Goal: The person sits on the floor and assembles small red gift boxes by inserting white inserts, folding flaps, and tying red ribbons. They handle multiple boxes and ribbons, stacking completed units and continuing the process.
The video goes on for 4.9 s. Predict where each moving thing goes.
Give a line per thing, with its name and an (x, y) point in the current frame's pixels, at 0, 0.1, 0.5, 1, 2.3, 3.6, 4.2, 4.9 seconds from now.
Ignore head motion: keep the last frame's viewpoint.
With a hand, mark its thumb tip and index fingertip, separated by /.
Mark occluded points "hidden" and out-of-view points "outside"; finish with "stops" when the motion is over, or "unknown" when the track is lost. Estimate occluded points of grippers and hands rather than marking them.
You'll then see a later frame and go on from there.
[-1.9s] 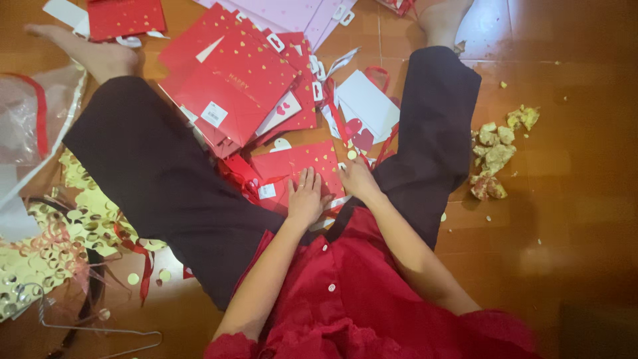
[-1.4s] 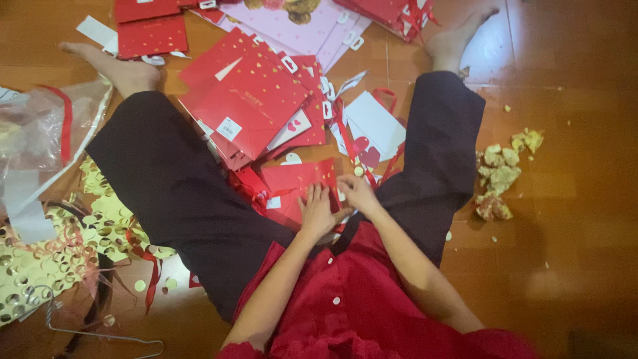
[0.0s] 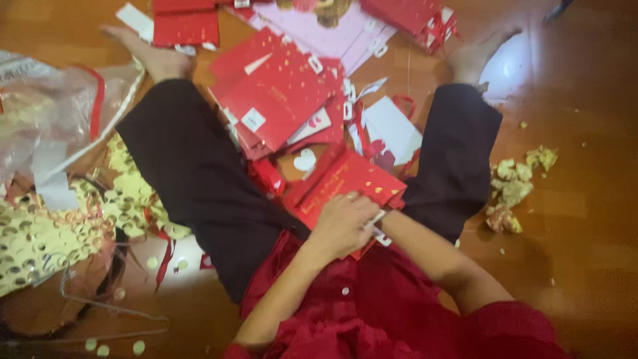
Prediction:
red gift bag with gold hearts: (344, 194) (343, 191) (341, 191) (341, 202) (332, 193) (360, 200) (355, 201) (346, 199)
white cardboard insert: (393, 129) (393, 129) (393, 129) (393, 129) (355, 126) (350, 204) (339, 205) (328, 196)
left hand: (372, 225)/(368, 219) (387, 239)/(386, 234) (339, 189)/(329, 189) (322, 184)/(317, 178) (313, 195)/(313, 169) (301, 215)/(288, 171) (320, 231)/(312, 188) (304, 219)/(292, 178)
right hand: (327, 202)/(326, 195) (326, 200)/(326, 192) (329, 210)/(335, 204) (397, 105)/(397, 99) (347, 161)/(362, 120) (377, 215)/(370, 185) (349, 199)/(349, 181) (331, 211)/(319, 194)

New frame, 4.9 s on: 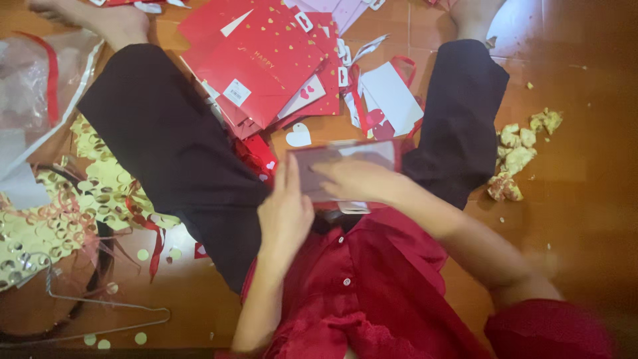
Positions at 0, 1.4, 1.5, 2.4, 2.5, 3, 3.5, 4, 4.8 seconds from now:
red gift bag with gold hearts: (344, 175) (323, 136) (324, 134) (261, 92) (261, 97) (268, 123) (268, 130) (281, 131) hidden
stack of red gift bags: (260, 66) (260, 66) (260, 66) (260, 66) (260, 66) (260, 66) (294, 72) (293, 94) (302, 97)
left hand: (301, 198)/(285, 156) (305, 159)/(300, 146) (307, 159)/(302, 143) (273, 105)/(261, 87) (279, 88)/(250, 54) (299, 92)/(253, 52) (258, 54)/(251, 53) (284, 56)/(262, 59) (300, 109)/(299, 97)
right hand: (328, 187)/(314, 169) (352, 144)/(348, 140) (352, 139)/(348, 128) (299, 139)/(293, 138) (299, 145)/(299, 143) (303, 143)/(304, 151) (268, 96)/(271, 60) (273, 107)/(274, 77) (327, 117)/(311, 63)

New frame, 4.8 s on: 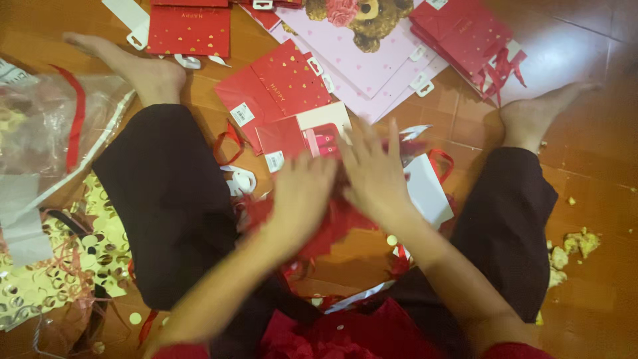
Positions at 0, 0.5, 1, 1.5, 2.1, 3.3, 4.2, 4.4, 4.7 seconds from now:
stack of red gift bags: (329, 204) (357, 246) (343, 257) (345, 278) (338, 247) (336, 220) (343, 220) (351, 218) (350, 210)
left hand: (323, 181)/(325, 170) (302, 260)/(266, 200) (318, 239)/(270, 194) (308, 234)/(333, 176) (329, 229)/(326, 185) (277, 165)/(268, 143) (288, 165)/(265, 132) (353, 230)/(340, 155) (347, 203)/(339, 152)
right hand: (350, 192)/(344, 139) (342, 216)/(346, 196) (348, 211)/(339, 183) (343, 211)/(350, 211) (337, 231)/(339, 189) (339, 209)/(335, 163) (338, 212)/(330, 158) (338, 195)/(337, 166) (431, 159)/(441, 144)

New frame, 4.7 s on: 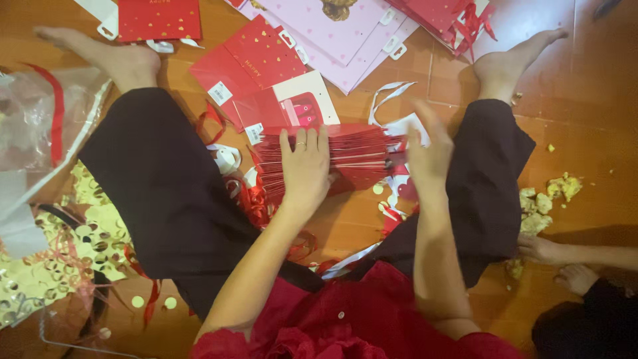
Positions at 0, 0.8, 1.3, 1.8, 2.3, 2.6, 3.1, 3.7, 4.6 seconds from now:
stack of red gift bags: (327, 160) (322, 159) (333, 149) (342, 153) (338, 159) (337, 148) (331, 150) (331, 153) (327, 160)
left hand: (335, 176)/(321, 124) (347, 181)/(336, 127) (343, 184)/(334, 126) (340, 171)/(330, 121) (332, 173)/(329, 126) (330, 173)/(319, 118) (229, 171)/(202, 153) (329, 158)/(306, 119) (308, 178)/(305, 149)
right hand: (410, 121)/(419, 105) (399, 141)/(372, 125) (382, 140)/(373, 112) (324, 167)/(355, 114) (318, 172)/(339, 123) (315, 177)/(327, 131) (320, 165)/(321, 132) (315, 177)/(323, 129) (323, 175)/(324, 157)

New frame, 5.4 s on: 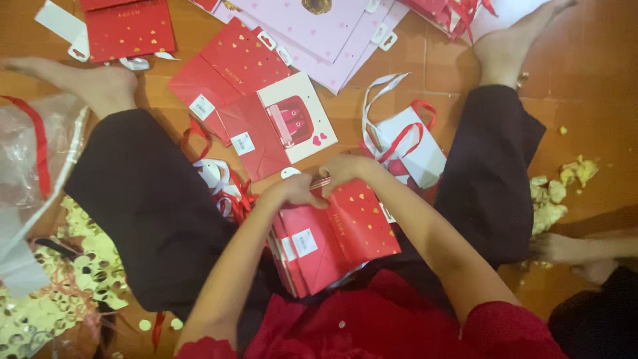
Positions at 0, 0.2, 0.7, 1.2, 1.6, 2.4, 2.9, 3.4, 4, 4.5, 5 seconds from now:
stack of red gift bags: (334, 231) (333, 226) (333, 226) (333, 226) (333, 226) (333, 226) (333, 226) (333, 226) (333, 226) (333, 226) (318, 221)
red and cream gift bag: (278, 125) (275, 120) (264, 115) (234, 98) (221, 82) (272, 144) (296, 181) (292, 175) (262, 341) (336, 271) (338, 254)
small bunch of red gift bags: (228, 73) (228, 73) (228, 73) (228, 73) (226, 66) (270, 121) (303, 146) (302, 144) (295, 180) (282, 215) (275, 215)
left hand: (324, 208)/(321, 183) (306, 150)/(302, 145) (284, 127)/(262, 103) (265, 116)/(261, 115) (251, 89)/(243, 86) (273, 110)/(271, 97) (307, 139)/(302, 129) (301, 152)/(275, 137) (304, 181)/(308, 165) (341, 185)/(338, 168) (326, 178)/(323, 171)
right hand: (328, 198)/(328, 180) (306, 146)/(306, 140) (286, 129)/(279, 99) (276, 116)/(273, 97) (262, 91)/(258, 76) (298, 117)/(277, 88) (322, 135)/(324, 125) (322, 141)/(326, 123) (331, 169)/(325, 162) (338, 176)/(337, 163) (375, 172)/(382, 159)

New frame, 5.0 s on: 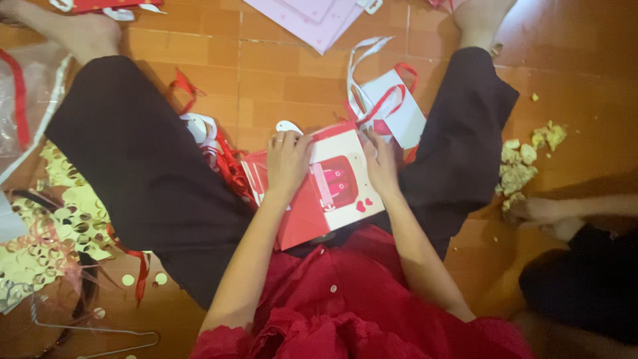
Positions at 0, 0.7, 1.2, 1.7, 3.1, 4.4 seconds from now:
stack of red gift bags: (304, 184) (290, 174) stops
red and cream gift bag: (321, 189) (295, 178) (294, 182) (288, 178) (290, 173) (286, 172)
red ribbon: (384, 104) (384, 104) (387, 100) (346, 160) (338, 192) (321, 181)
left hand: (312, 147)/(309, 139) (328, 161)/(328, 155) (260, 135)/(265, 124) (306, 153)/(303, 145) (315, 165)/(310, 168) (312, 171)/(313, 169)
right hand: (361, 144)/(367, 132) (339, 145)/(347, 136) (336, 112)/(340, 109) (340, 153)/(343, 149) (327, 181)/(328, 177) (324, 179)/(323, 171)

